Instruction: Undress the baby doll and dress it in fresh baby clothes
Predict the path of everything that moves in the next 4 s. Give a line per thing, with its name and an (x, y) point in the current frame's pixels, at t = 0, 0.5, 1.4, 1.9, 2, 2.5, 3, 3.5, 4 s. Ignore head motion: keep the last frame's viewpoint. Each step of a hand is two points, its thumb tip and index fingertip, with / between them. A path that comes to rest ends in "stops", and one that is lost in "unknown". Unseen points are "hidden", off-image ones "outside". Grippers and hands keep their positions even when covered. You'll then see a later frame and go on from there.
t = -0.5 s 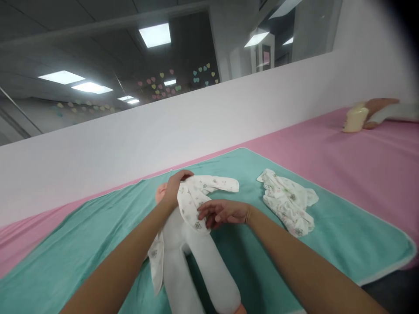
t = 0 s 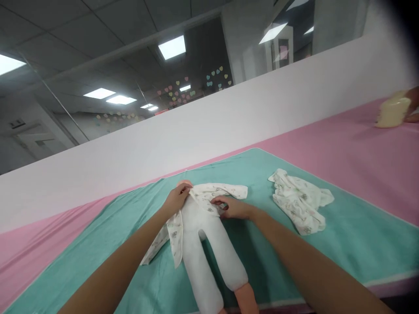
white printed baby shirt: (202, 199) (205, 202) (200, 211) (196, 211) (195, 211) (205, 199) (205, 200) (207, 198) (210, 200)
left hand: (187, 187)/(192, 189) (210, 182)/(204, 181) (172, 204)/(171, 199) unknown

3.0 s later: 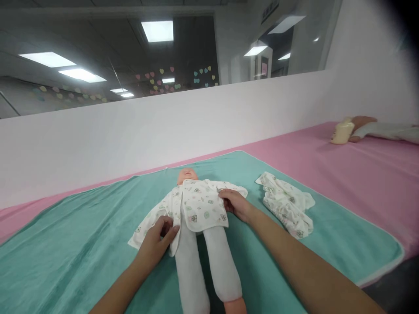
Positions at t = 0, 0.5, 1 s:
left hand: (176, 226)/(171, 232) (170, 205)/(167, 220) (187, 185)/(182, 188)

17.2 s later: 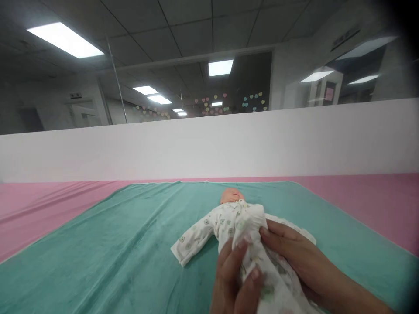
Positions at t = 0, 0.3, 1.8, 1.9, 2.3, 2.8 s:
white printed baby pants: (268, 266) (251, 255) hidden hidden hidden outside
left hand: (260, 289)/(257, 270) (239, 267)/(243, 262) unknown
right hand: (260, 228)/(241, 222) (262, 235)/(259, 206) unknown

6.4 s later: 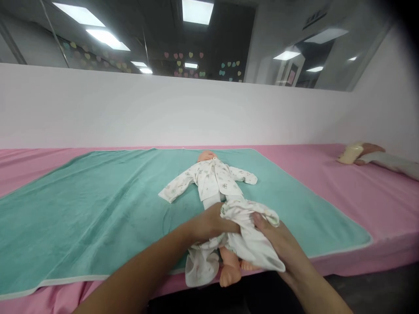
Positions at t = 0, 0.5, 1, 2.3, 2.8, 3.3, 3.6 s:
baby doll: (218, 194) (218, 194) (223, 194) (216, 184) stops
white printed baby pants: (242, 237) (260, 255) (256, 272) (237, 218) (226, 219) (229, 216) (232, 208)
left hand: (247, 232)/(249, 226) (267, 266)/(263, 255) unknown
right hand: (250, 214)/(242, 207) (264, 250)/(263, 234) (267, 264)/(253, 244) (269, 214)/(266, 208) (259, 198)/(247, 190) (221, 198)/(226, 199) (230, 181)/(234, 182)

